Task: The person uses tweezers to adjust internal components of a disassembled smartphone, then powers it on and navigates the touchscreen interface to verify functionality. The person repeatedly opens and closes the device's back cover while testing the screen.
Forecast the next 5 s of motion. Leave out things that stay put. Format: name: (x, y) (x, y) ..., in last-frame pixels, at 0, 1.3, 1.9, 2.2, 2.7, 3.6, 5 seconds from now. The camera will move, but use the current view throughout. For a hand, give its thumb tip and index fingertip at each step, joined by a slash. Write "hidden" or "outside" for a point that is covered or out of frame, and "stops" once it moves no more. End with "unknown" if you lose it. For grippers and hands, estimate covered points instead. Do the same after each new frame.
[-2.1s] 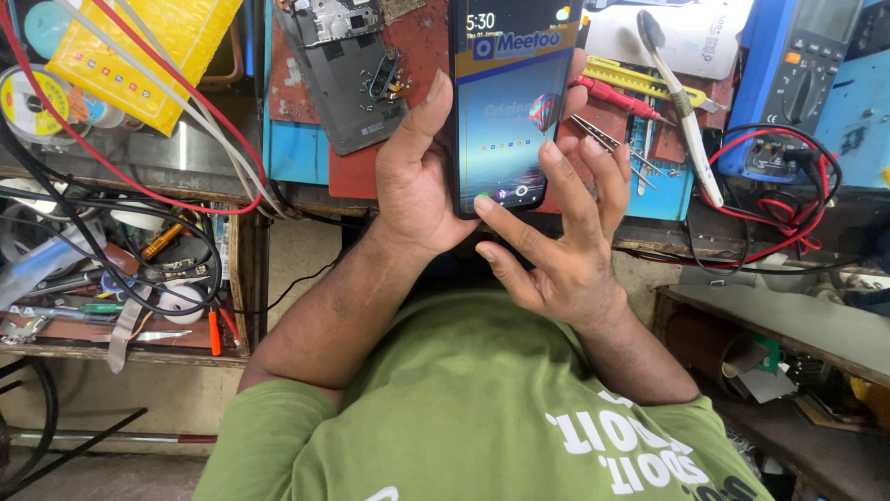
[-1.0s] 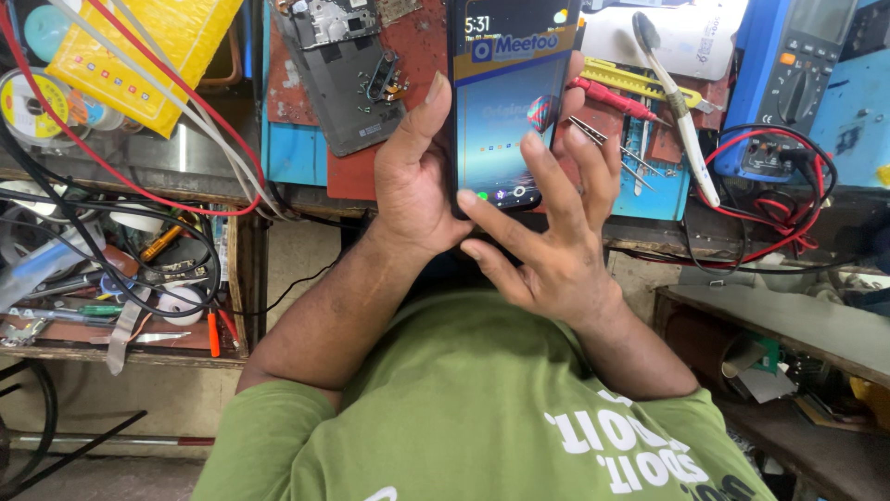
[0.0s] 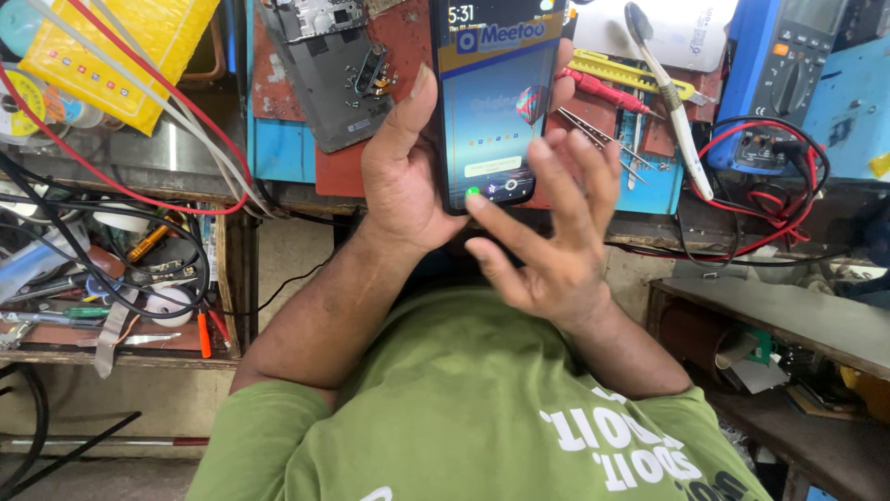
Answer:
right hand: (469, 242)/(474, 201) (490, 229)/(495, 195) (516, 206)/(529, 195) (465, 250)/(475, 211) (461, 244)/(471, 203) (473, 242)/(480, 208) (463, 242)/(467, 200)

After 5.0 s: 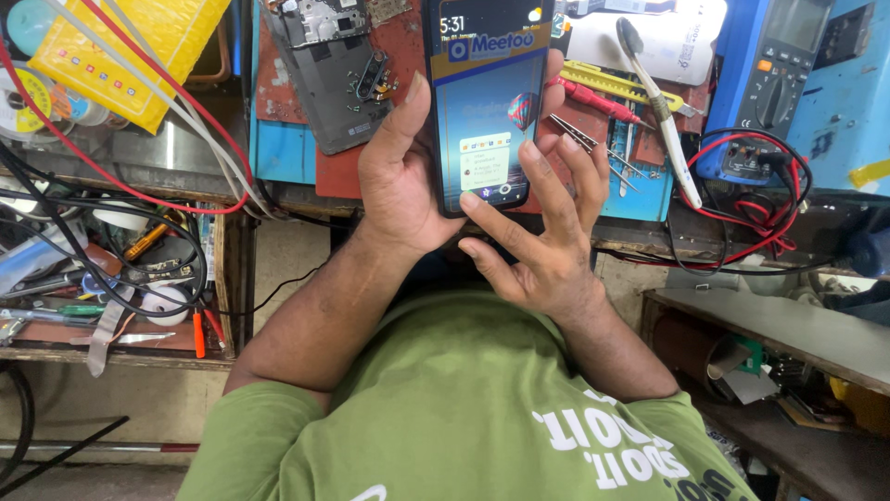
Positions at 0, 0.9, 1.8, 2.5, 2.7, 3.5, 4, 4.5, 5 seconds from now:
left hand: (407, 85)/(507, 55) (410, 80)/(515, 49) (407, 84)/(514, 55) (414, 86)/(513, 47) (414, 81)/(514, 45) (416, 82)/(523, 43) (417, 86)/(526, 42) (414, 80)/(518, 36) (411, 81)/(519, 42)
right hand: (461, 246)/(466, 205) (493, 218)/(512, 169) (559, 159)/(578, 152) (580, 150)/(603, 141) (575, 153)/(608, 146) (560, 359)/(542, 321) (569, 366)/(558, 298) unknown

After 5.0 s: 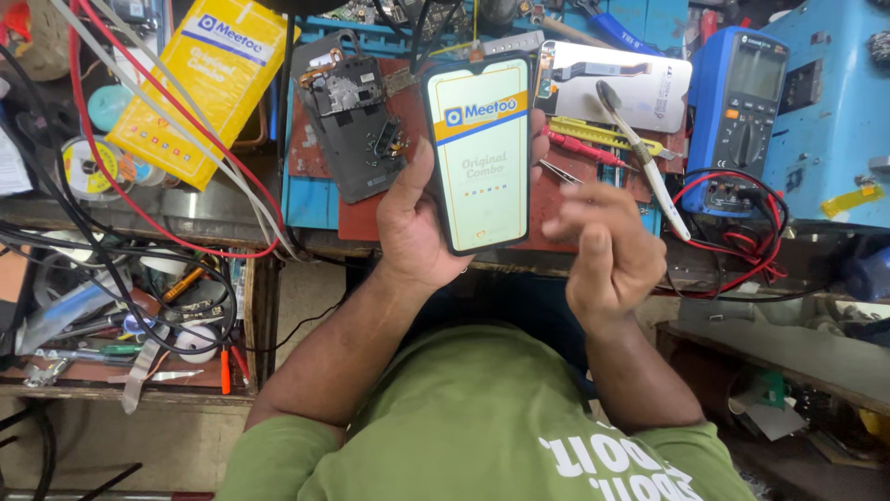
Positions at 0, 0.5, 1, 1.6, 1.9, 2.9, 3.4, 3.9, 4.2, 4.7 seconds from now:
left hand: (415, 141)/(504, 105) (414, 137)/(499, 98) (418, 140)/(498, 102) (417, 139)/(498, 101) (413, 139)/(494, 102) (420, 148)/(501, 128) (424, 145)/(501, 128) (422, 145)/(502, 122) (421, 146)/(502, 122) (422, 142)/(491, 128)
right hand: (584, 222)/(578, 204) (583, 181)/(628, 150) (583, 180)/(616, 146) (566, 186)/(596, 155) (570, 185)/(589, 165) (528, 234)/(493, 191) (556, 229)/(506, 182) (557, 225)/(505, 182) (561, 230)/(508, 183) (561, 227)/(508, 168)

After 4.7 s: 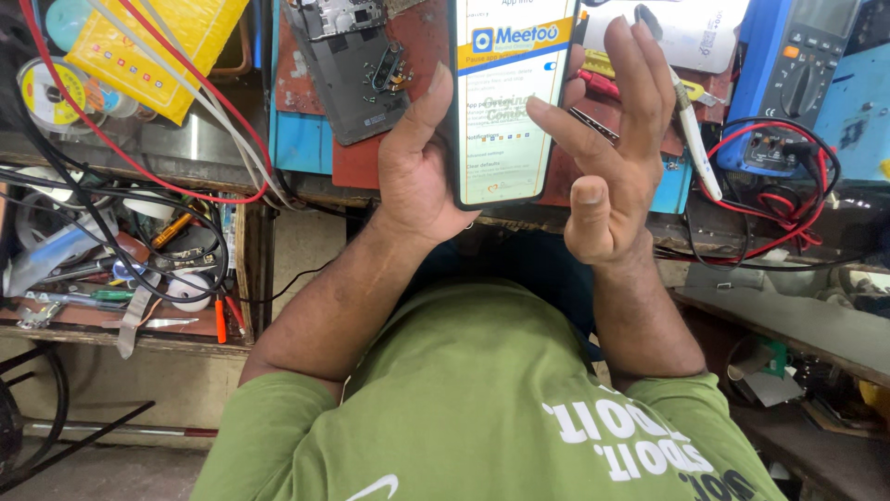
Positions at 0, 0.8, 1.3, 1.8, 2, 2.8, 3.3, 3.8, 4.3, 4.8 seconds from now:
left hand: (428, 76)/(511, 63) (424, 83)/(523, 61) (421, 85)/(522, 53) (422, 78)/(520, 50) (422, 79)/(521, 49) (422, 77)/(520, 41) (422, 76)/(524, 38) (425, 77)/(530, 44) (431, 84)/(535, 50) (426, 83)/(520, 66)
right hand: (589, 186)/(528, 113) (577, 225)/(522, 170) (600, 205)/(544, 145) (688, 182)/(686, 75) (658, 196)/(645, 105) (515, 241)/(516, 207) (519, 241)/(519, 212) (496, 250)/(495, 221) (554, 194)/(570, 178) (546, 149)/(537, 101)

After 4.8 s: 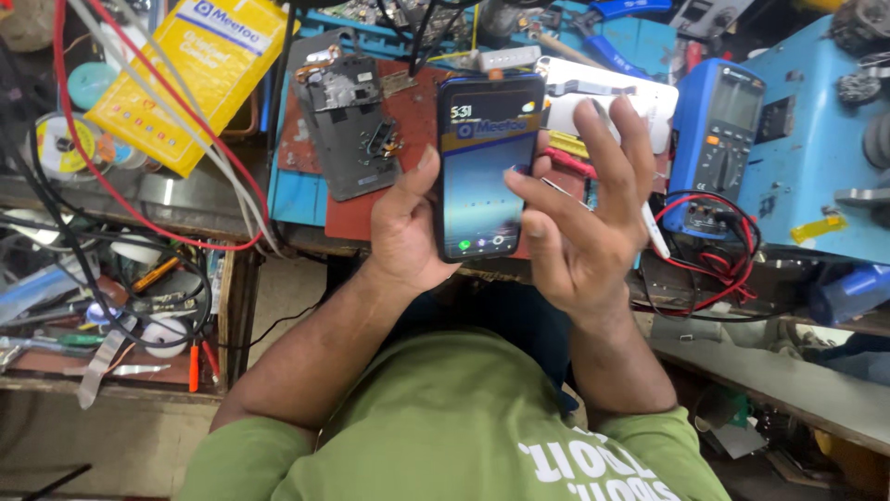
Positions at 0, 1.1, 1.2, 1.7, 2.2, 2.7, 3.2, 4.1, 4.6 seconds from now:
smartphone with Meetoo screen film: (487, 167) (453, 151) (453, 150) (448, 146) (433, 147) (430, 148) (429, 151) (486, 190) (493, 196)
left hand: (420, 151)/(495, 139) (394, 156)/(465, 109) (394, 157)/(463, 108) (387, 165)/(444, 103) (378, 175)/(428, 106) (374, 176)/(425, 106) (375, 180)/(425, 109) (437, 225)/(493, 174) (450, 220)/(509, 164)
right hand: (518, 203)/(509, 167) (452, 274)/(462, 216) (458, 269)/(469, 212) (458, 284)/(473, 217) (456, 295)/(467, 231) (461, 295)/(472, 234) (457, 302)/(474, 234) (470, 282)/(505, 184) (459, 274)/(498, 175)

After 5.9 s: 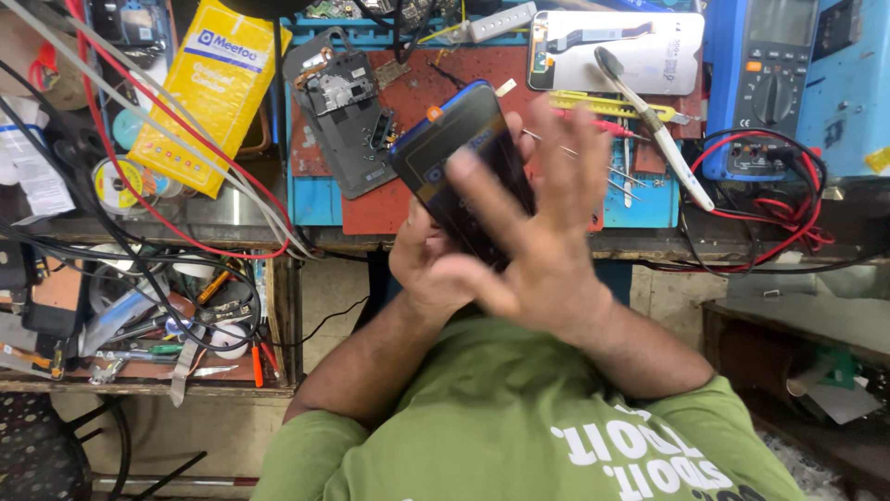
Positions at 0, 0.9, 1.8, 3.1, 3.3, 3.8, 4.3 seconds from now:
smartphone with Meetoo screen film: (466, 174) (407, 143) (411, 149) (432, 139) (428, 141) (434, 149) (428, 150)
left hand: (409, 204)/(477, 137) (346, 178)/(403, 95) (353, 178)/(413, 101) (376, 166)/(428, 119) (375, 165)/(438, 116) (375, 165)/(445, 106) (370, 169)/(435, 102)
right hand: (429, 276)/(451, 170) (447, 281)/(460, 206) (449, 251)/(468, 171) (385, 216)/(384, 133) (415, 242)/(412, 170) (458, 298)/(458, 238) (489, 267)/(495, 207)

